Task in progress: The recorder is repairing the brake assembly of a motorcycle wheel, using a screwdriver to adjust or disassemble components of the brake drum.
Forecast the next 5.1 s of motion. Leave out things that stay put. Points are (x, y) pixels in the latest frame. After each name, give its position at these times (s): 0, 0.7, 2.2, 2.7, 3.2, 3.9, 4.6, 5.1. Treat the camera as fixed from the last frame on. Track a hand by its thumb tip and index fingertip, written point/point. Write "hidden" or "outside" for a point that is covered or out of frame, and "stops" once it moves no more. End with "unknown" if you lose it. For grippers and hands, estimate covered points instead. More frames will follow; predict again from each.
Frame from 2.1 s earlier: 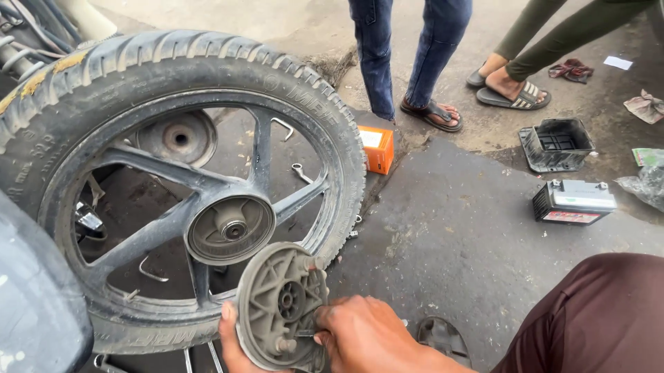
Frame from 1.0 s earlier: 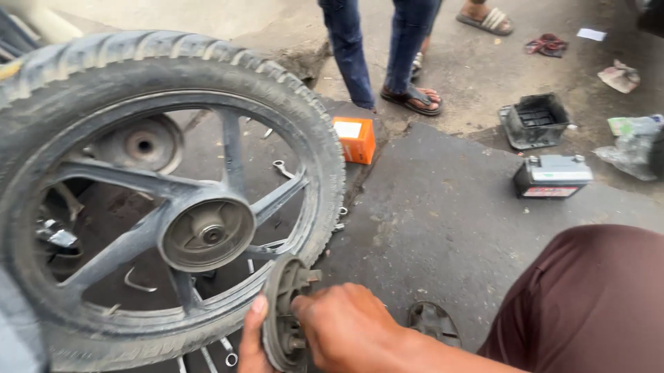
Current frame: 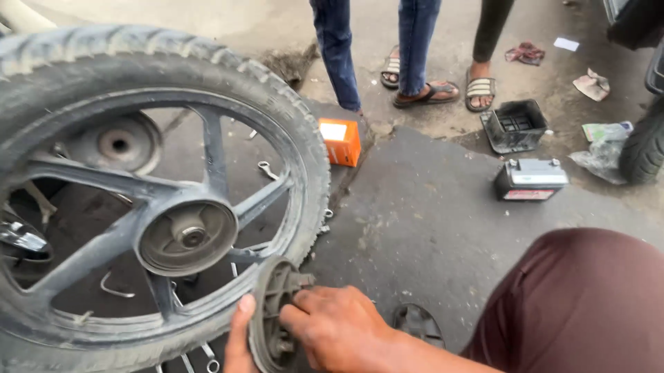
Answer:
round grey brake backing plate: (272, 315) (287, 314) (295, 310) (287, 312) (289, 315) (286, 313) (290, 317) (292, 313)
thin flat metal blade tool: (304, 318) (303, 298) (314, 287) (306, 294) (303, 309) (302, 299) (301, 289) (312, 279)
left hand: (252, 295)/(291, 284) (251, 302)/(290, 281) (264, 314)/(283, 273) (267, 312)/(279, 266) (263, 312)/(283, 272) (260, 310)/(286, 269) (263, 298)/(297, 283) (270, 304)/(284, 272)
right hand: (310, 322)/(307, 314) (327, 305)/(327, 301) (329, 298)/(326, 295) (316, 303)/(318, 308) (314, 300)/(319, 304) (331, 306)/(322, 290) (321, 292)/(319, 287) (326, 291)/(322, 288)

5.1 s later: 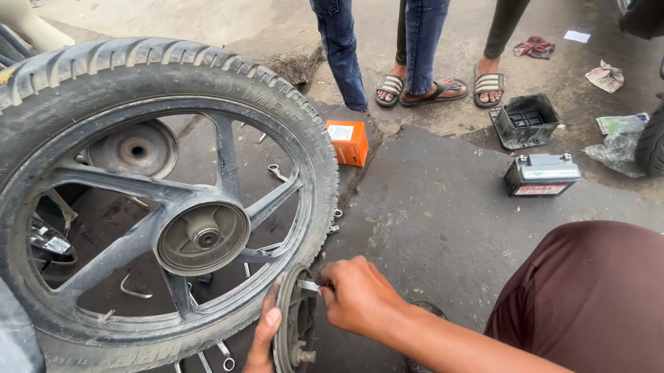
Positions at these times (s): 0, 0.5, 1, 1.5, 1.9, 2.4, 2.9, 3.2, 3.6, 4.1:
round grey brake backing plate: (295, 321) (292, 327) (298, 325) (300, 324) (303, 322) (303, 321) (304, 306) (307, 302) (308, 306) (303, 313)
thin flat metal blade tool: (312, 287) (311, 294) (319, 295) (327, 297) (325, 285) (319, 288) (314, 291) (320, 294) (318, 292) hidden
left hand: (271, 314)/(285, 281) (278, 316)/(285, 283) (281, 302)/(296, 280) (275, 300)/(300, 287) (280, 297)/(310, 292) (284, 305)/(303, 284) (283, 305)/(296, 274) (286, 307)/(297, 277) (285, 310)/(295, 275) (276, 305)/(305, 281)
right hand: (327, 298)/(323, 295) (325, 298)/(321, 296) (328, 291)/(328, 287) (334, 293)/(330, 290) (332, 286)/(330, 283) (340, 286)/(336, 282) (327, 300)/(329, 296) (327, 297)/(330, 298) (329, 297)/(329, 295) (333, 280)/(332, 277)

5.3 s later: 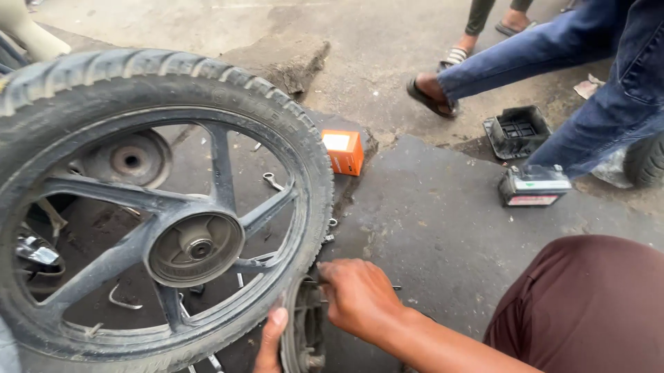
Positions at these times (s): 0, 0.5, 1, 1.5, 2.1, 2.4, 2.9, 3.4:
round grey brake backing plate: (303, 328) (300, 327) (293, 332) (288, 327) (293, 326) (290, 330) (284, 329) (283, 327)
thin flat metal blade tool: (324, 300) (321, 282) (317, 296) (312, 292) (316, 294) (311, 304) (314, 297) hidden
left hand: (272, 312)/(292, 291) (268, 312)/(297, 293) (267, 312)/(289, 287) (264, 309)/(288, 288) (270, 310)/(287, 285) (260, 312)/(285, 287) (259, 318)/(276, 287) (246, 319)/(276, 294)
right hand: (332, 288)/(327, 283) (330, 289)/(330, 288) (326, 297)/(332, 295) (323, 298)/(328, 296) (325, 294)/(325, 288) (327, 303)/(327, 300) (332, 303)/(330, 299) (341, 289)/(331, 285)

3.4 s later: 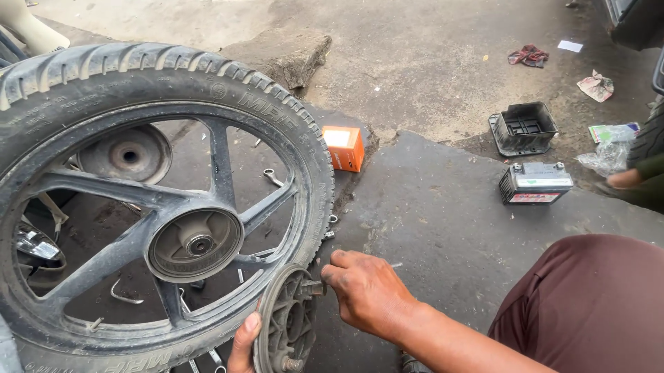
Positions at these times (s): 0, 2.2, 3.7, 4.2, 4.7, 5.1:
thin flat metal blade tool: hidden (325, 277) (321, 284) (320, 276) (322, 283) (325, 291)
right hand: (343, 285)/(333, 281) (347, 280)/(341, 279) (333, 290)/(335, 287) (332, 289)/(336, 286) (336, 292)/(340, 291) (338, 297)/(340, 296)

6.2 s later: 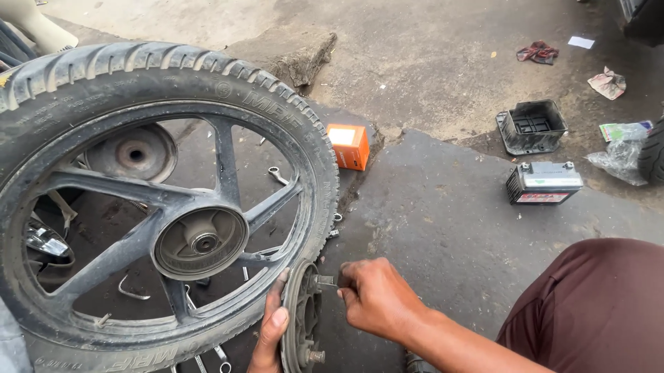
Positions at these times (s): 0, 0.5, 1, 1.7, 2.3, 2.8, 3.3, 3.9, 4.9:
thin flat metal blade tool: (332, 286) (326, 283) (326, 279) (328, 269) (327, 291) (325, 291) (321, 299) (319, 298) (318, 290)
left hand: (274, 310)/(287, 276) (271, 307)/(282, 265) (280, 312)/(280, 271) (283, 314)/(282, 268) (286, 324)/(278, 270) (284, 322)/(277, 271) (291, 331)/(276, 270) (272, 328)/(274, 268) (269, 318)/(275, 276)
right hand: (346, 294)/(348, 294) (340, 297)/(346, 296) (337, 284)/(340, 283) (339, 284)/(343, 283) (338, 293)/(341, 293) (338, 292)/(341, 292) (329, 303)/(336, 303) (337, 303)/(339, 303) (337, 299)/(328, 292)

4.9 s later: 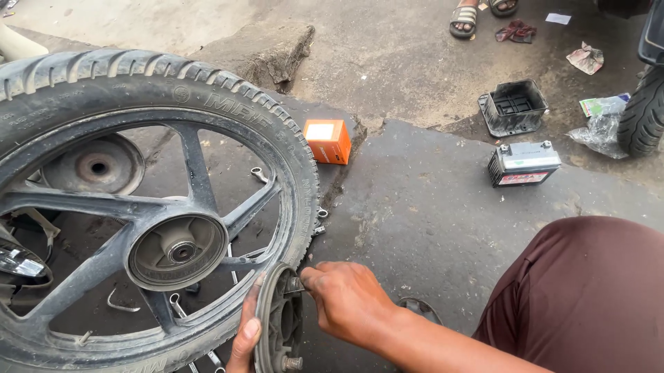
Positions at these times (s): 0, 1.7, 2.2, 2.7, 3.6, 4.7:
round grey brake backing plate: (278, 322) (289, 328) (292, 324) (295, 322) (286, 321) (321, 341)
thin flat metal blade tool: (301, 290) (316, 274) (316, 273) (325, 276) (324, 294) (326, 214)
left hand: (255, 322)/(262, 277) (264, 338)/(256, 280) unknown
right hand: (321, 299)/(311, 292) (334, 278)/(335, 277) (333, 270)/(328, 270) (342, 276)/(341, 276) (337, 294)/(339, 292) (336, 220)/(339, 217)

